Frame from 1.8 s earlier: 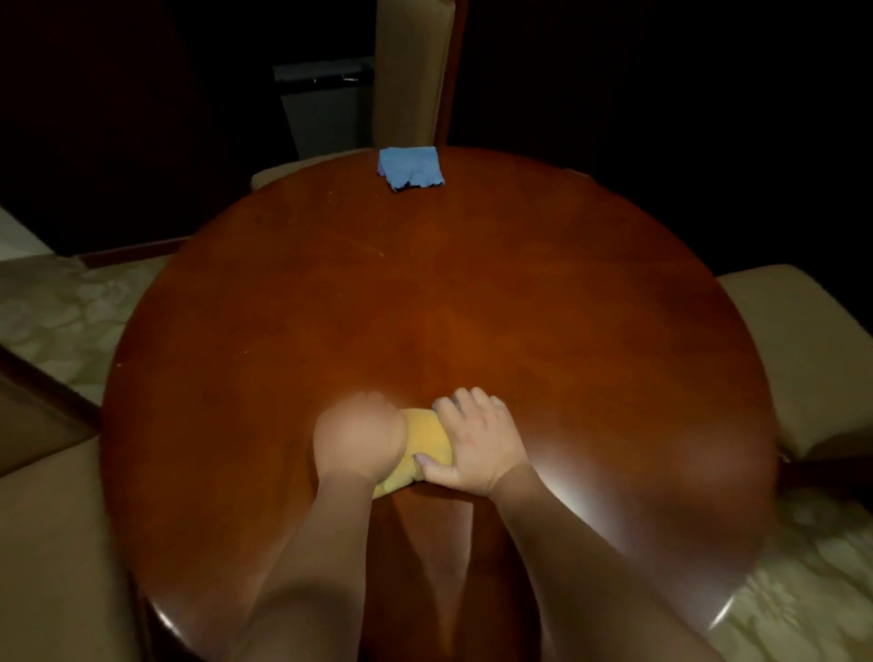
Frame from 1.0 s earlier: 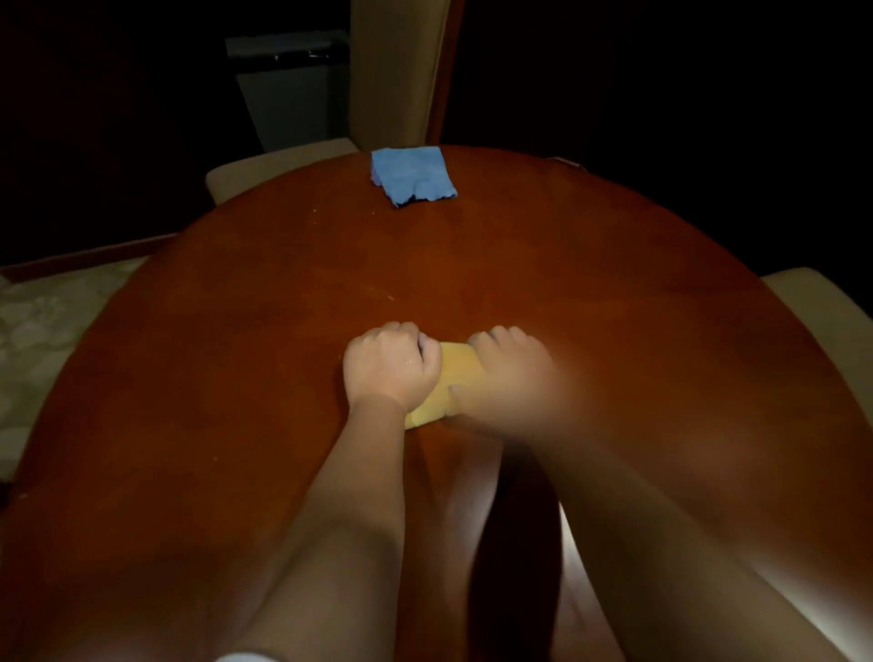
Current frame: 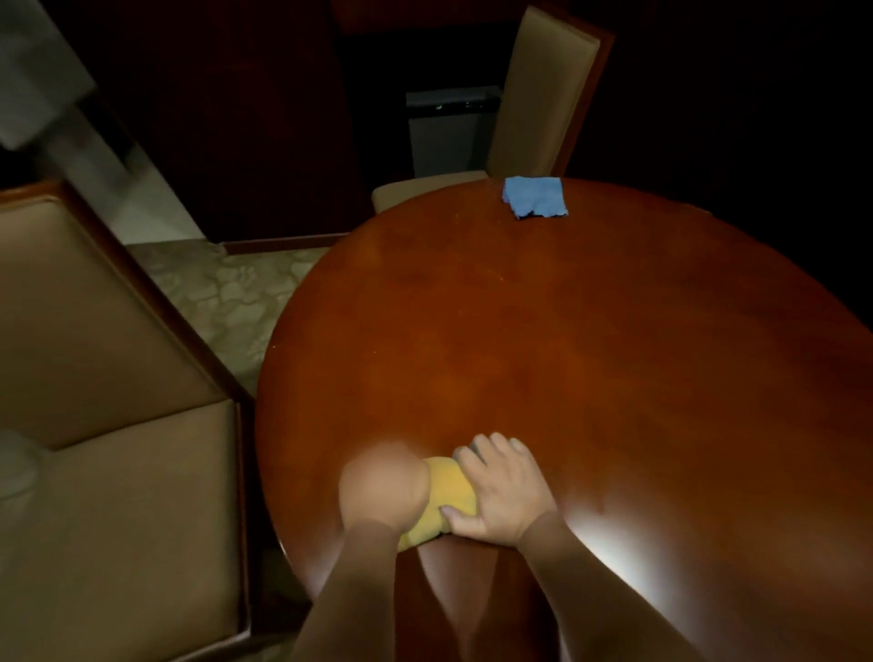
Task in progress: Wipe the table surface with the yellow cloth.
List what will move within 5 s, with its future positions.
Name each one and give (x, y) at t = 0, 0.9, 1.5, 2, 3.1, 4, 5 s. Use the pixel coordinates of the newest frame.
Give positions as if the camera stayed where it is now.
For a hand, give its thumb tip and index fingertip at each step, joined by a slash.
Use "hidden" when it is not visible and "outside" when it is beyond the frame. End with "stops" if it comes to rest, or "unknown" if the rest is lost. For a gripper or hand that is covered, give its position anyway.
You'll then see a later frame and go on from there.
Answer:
yellow cloth: (443, 494) (415, 312) (370, 457) (333, 442) (320, 360) (343, 275) (344, 284)
left hand: (407, 456)/(401, 482) (391, 282)/(386, 302) (339, 427)/(334, 449) (301, 411)/(298, 433) (301, 330)/(295, 350) (326, 245)/(326, 266) (326, 253)/(327, 274)
right hand: (440, 503)/(466, 467) (412, 315)/(437, 302) (369, 467)/(401, 434) (334, 447)/(365, 413) (312, 359)/(349, 349) (336, 272)/(370, 269) (336, 278)/(370, 277)

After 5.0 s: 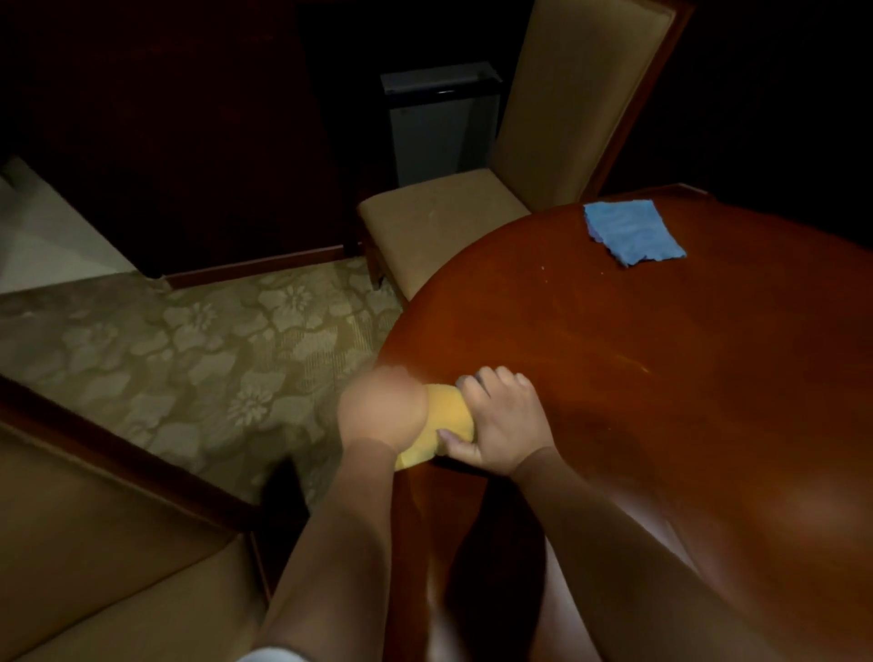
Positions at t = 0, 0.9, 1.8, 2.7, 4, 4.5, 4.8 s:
yellow cloth: (439, 418) (451, 407) (454, 348) (446, 385) (452, 371) (476, 305) (500, 268)
left hand: (410, 379)/(400, 397) (427, 368)/(414, 386) (436, 304)/(426, 324) (428, 342)/(416, 364) (437, 331)/(423, 351) (468, 261)/(457, 282) (499, 229)/(488, 244)
right hand: (433, 418)/(468, 394) (447, 410)/(480, 388) (450, 348)/(485, 336) (441, 384)/(479, 373) (444, 372)/(483, 369) (471, 302)/(506, 307) (495, 266)/(530, 278)

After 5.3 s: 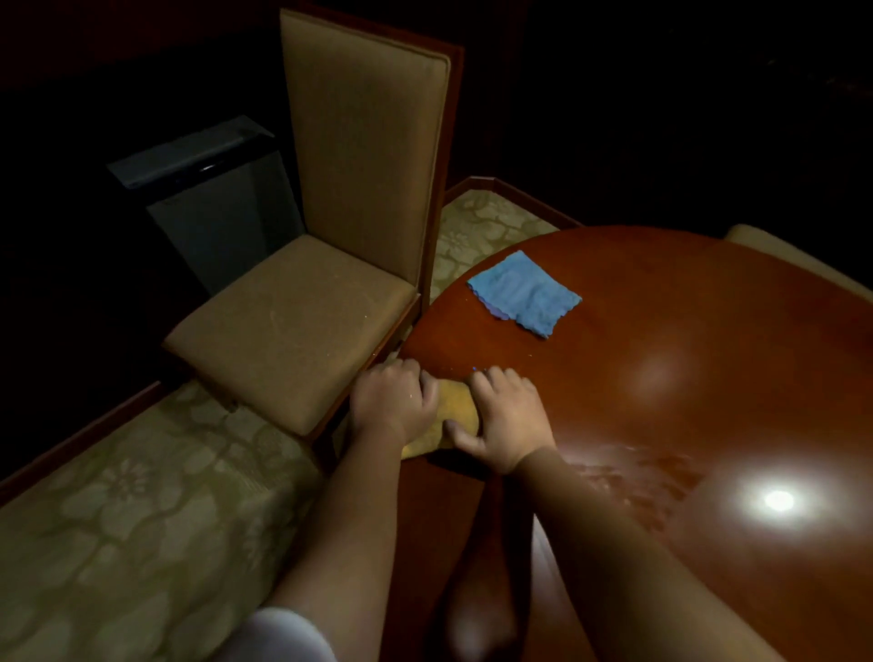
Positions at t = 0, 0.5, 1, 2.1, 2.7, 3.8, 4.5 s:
yellow cloth: (447, 412) (458, 450) (470, 363) (471, 406) (563, 568) (681, 392) (679, 403)
left hand: (422, 366)/(411, 379) (435, 401)/(424, 413) (454, 319)/(442, 337) (455, 365)/(434, 380) (560, 509)/(529, 505) (676, 343)/(652, 353) (671, 355)/(649, 366)
right hand: (445, 419)/(479, 402) (453, 459)/(488, 438) (468, 366)/(498, 357) (470, 415)/(505, 401) (556, 586)/(597, 564) (686, 392)/(709, 391) (685, 406)/(715, 409)

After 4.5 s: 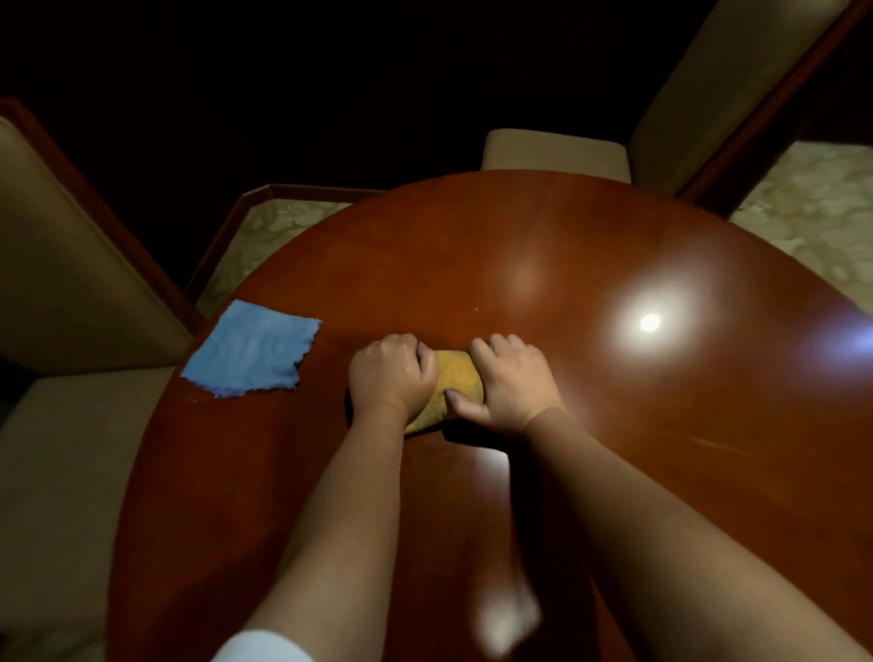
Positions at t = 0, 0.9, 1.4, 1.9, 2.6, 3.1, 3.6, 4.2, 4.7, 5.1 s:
yellow cloth: (447, 384) outside (489, 491) (572, 352) (500, 307) (452, 505) outside (433, 547) (450, 463) (435, 579)
left hand: (417, 339)/(408, 359) (379, 640)/(366, 661) (473, 436)/(455, 453) (594, 312)/(568, 315) (486, 265)/(471, 284) (428, 450)/(414, 467) (358, 655)/outside (401, 497)/(384, 521) (421, 404)/(410, 422) (403, 534)/(389, 547)
right hand: (447, 388)/(482, 367) outside/(464, 654) (488, 496)/(533, 477) (563, 348)/(595, 379) (503, 309)/(536, 299) (454, 518)/(494, 485) outside (425, 562)/(467, 514) (447, 468)/(484, 436) (430, 594)/(478, 546)

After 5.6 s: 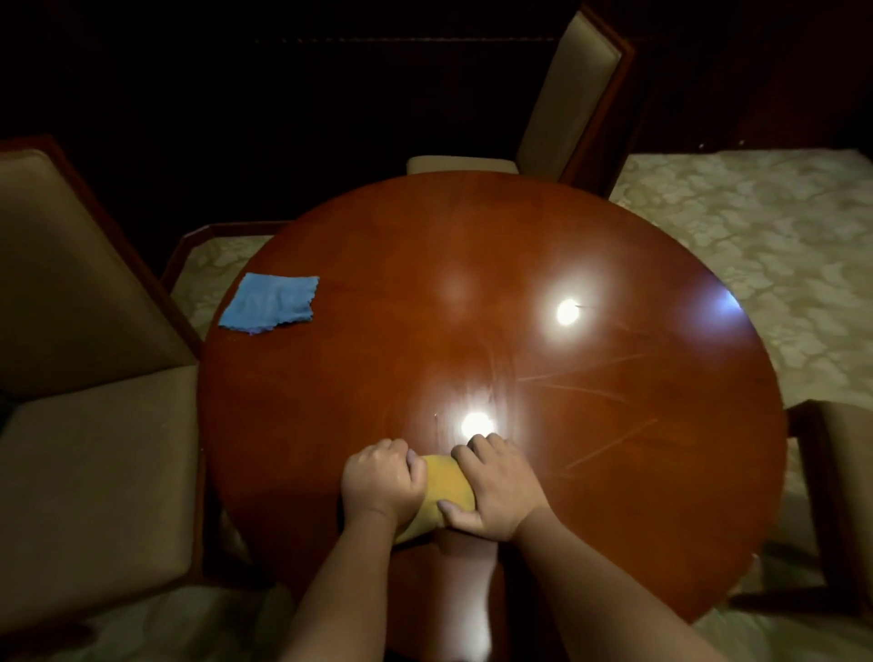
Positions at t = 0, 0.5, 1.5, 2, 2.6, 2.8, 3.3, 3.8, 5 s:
yellow cloth: (438, 490) (442, 392) (405, 340) (385, 374) (455, 262) (467, 254) (456, 333) (474, 423) (496, 443)
left hand: (409, 456)/(399, 484) (416, 365)/(408, 384) (392, 304)/(386, 318) (372, 333)/(369, 351) (446, 230)/(440, 247) (456, 223)/(448, 238) (449, 294)/(440, 308) (473, 377)/(459, 394) (495, 397)/(474, 411)
right hand: (435, 498)/(463, 466) (439, 399)/(462, 375) (402, 344)/(431, 334) (380, 374)/(412, 365) (453, 257)/(478, 256) (465, 247)/(490, 248) (454, 330)/(486, 329) (469, 423)/(508, 421) (492, 441)/(531, 448)

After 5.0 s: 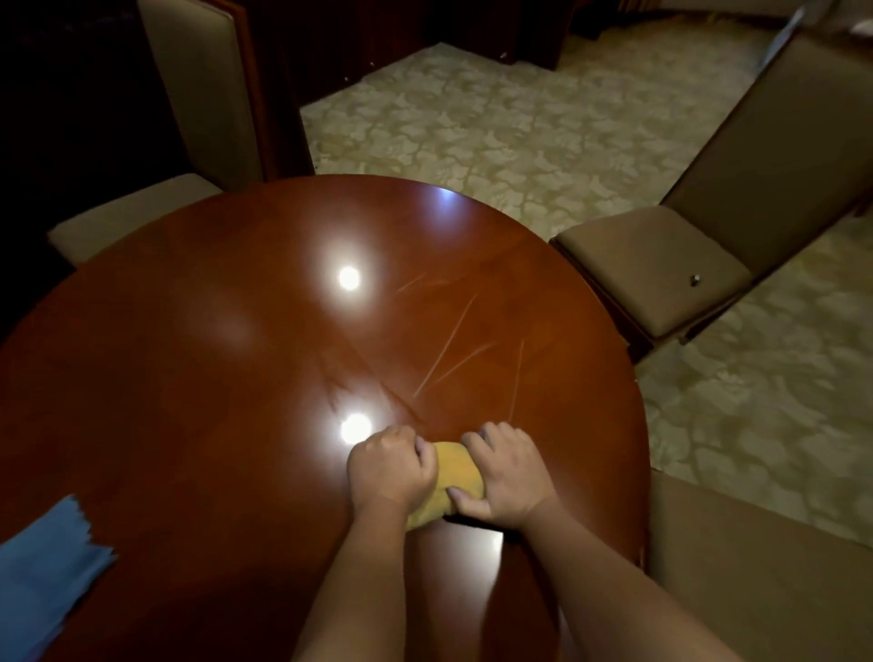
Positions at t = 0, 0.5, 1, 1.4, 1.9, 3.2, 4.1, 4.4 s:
yellow cloth: (449, 476) (468, 312) (440, 437) (433, 490) (423, 358) (401, 403) (382, 264) (387, 279)
left hand: (415, 440)/(407, 468) (446, 278)/(433, 292) (415, 399)/(402, 410) (406, 451)/(394, 462) (399, 320)/(391, 338) (372, 367)/(364, 381) (359, 233)/(353, 253) (361, 250)/(355, 265)
right hand: (445, 480)/(472, 449) (467, 308)/(485, 297) (441, 441)/(467, 415) (433, 494)/(462, 462) (422, 357)/(444, 340) (399, 405)/(425, 384) (381, 260)/(402, 251) (386, 274)/(407, 262)

